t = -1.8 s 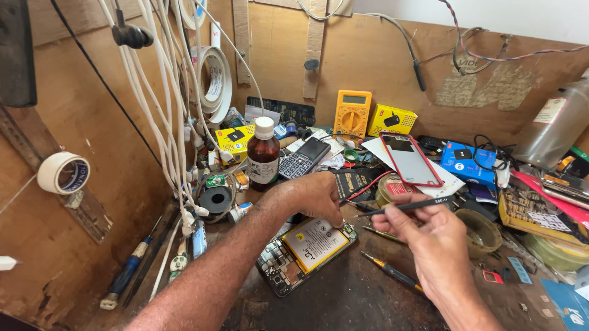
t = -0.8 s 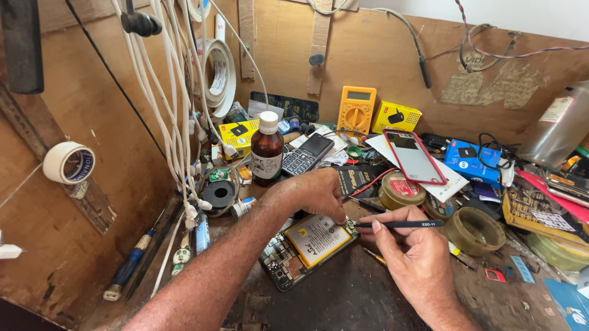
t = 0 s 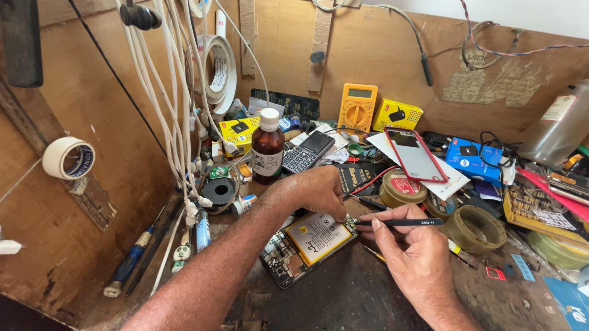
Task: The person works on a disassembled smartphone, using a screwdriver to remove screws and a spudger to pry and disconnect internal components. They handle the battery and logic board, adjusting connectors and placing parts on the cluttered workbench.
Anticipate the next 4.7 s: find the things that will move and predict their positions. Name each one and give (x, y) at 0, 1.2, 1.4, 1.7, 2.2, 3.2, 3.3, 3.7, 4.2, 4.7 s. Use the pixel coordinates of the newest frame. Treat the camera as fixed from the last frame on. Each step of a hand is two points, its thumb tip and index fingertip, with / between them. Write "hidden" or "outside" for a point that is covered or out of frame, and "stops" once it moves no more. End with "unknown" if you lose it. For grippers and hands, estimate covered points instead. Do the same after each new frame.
right hand: (376, 222)/(374, 222) (380, 218)/(378, 215) (381, 217)/(378, 213) (383, 216)/(381, 209) (379, 218)/(377, 209) (378, 219)/(375, 209) (377, 220)/(373, 214) (373, 225)/(371, 223) stops

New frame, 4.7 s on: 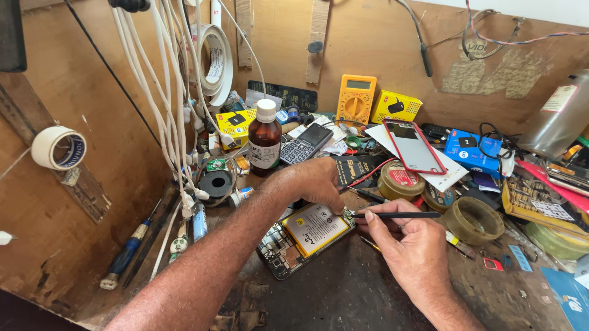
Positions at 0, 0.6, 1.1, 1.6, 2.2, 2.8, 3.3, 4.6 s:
right hand: (369, 216)/(367, 216) (370, 218)/(366, 217) (371, 217)/(367, 218) (370, 217)/(366, 217) (369, 216)/(365, 217) (370, 217)/(366, 216) (370, 216)/(366, 217) (380, 209)/(374, 209)

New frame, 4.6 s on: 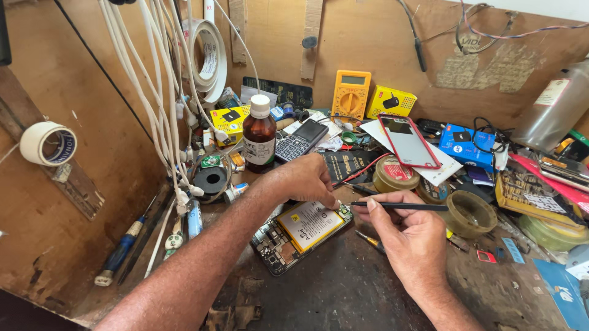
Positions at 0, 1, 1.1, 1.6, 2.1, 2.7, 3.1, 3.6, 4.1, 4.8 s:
opened smartphone with yellow-edged battery: (302, 234) (302, 234) (302, 235) (302, 233) (299, 233) (313, 226) (303, 231) (329, 187) (335, 178) (332, 183)
black tweezers: (399, 205) (400, 205) (400, 206) (398, 205) (395, 205) (412, 192) (382, 196) (371, 189) hidden hidden
left hand: (331, 209)/(322, 198) (332, 208)/(327, 201) (333, 208)/(328, 201) (331, 210)/(327, 200) (328, 210)/(327, 202) (330, 252)/(303, 189) (321, 210)/(304, 195) (318, 161)/(312, 139) (320, 154)/(312, 137) (316, 147)/(317, 139)
right hand: (372, 204)/(367, 204) (374, 203)/(372, 203) (374, 204)/(371, 204) (373, 204)/(369, 204) (371, 204)/(369, 204) (401, 189)/(398, 188) (390, 196)/(400, 188) (390, 195)/(406, 190) (336, 148)/(338, 150) (335, 155)/(336, 154)

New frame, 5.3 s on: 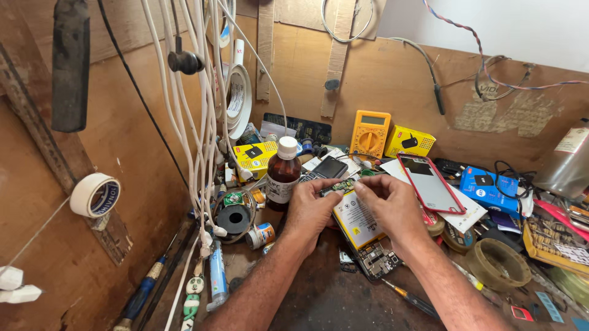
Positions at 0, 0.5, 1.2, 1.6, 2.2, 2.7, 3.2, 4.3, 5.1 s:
opened smartphone with yellow-edged battery: (363, 228) (365, 234) (363, 234) (363, 235) (363, 236) (366, 236) (359, 190) (356, 191) (342, 195)
black tweezers: hidden hidden hidden hidden hidden hidden hidden (399, 238) (395, 179)
left hand: (342, 193)/(343, 183) (343, 196)/(346, 187) (345, 196)/(345, 190) (344, 195)/(344, 192) (345, 196)/(343, 192) (342, 190)/(347, 193) (325, 168)/(332, 167) (336, 199)/(327, 182) (330, 206)/(321, 181)
right hand: (357, 186)/(357, 185) (352, 187)/(353, 184) (356, 186)/(354, 184) (356, 190)/(353, 182) (356, 190)/(353, 181) (360, 189)/(358, 183) (354, 212)/(384, 166) (411, 252)/(429, 250) (380, 180)/(380, 175)

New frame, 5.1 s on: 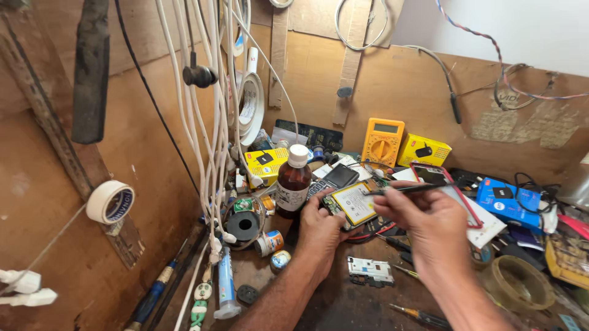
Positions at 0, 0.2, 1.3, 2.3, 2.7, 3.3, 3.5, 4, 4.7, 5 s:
black tweezers: (410, 189) (395, 198) (389, 217) stops
right hand: (394, 191)/(394, 185) (371, 195)/(370, 192) (364, 217)/(365, 210) stops

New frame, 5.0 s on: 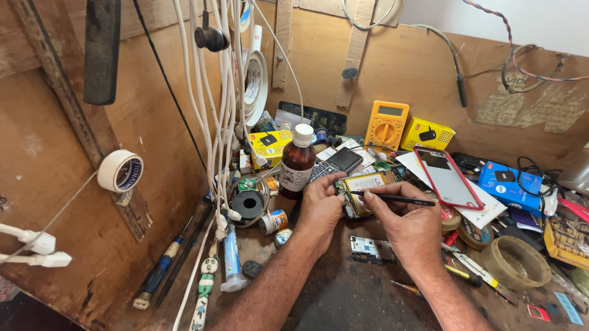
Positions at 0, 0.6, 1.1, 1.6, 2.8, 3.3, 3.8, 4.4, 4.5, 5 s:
opened smartphone with yellow-edged battery: (363, 192) (362, 191) (362, 191) (363, 192) (372, 195) (374, 194) (373, 195) (372, 194) (372, 194) (364, 195)
black tweezers: (393, 197) (393, 197) (392, 198) (392, 199) (462, 183) (441, 269) (433, 279) stops
yellow-green screwdriver with black cap: (459, 273) (459, 273) (459, 273) (459, 273) (459, 273) (459, 273) (443, 256) (445, 186) (430, 176) (398, 178)

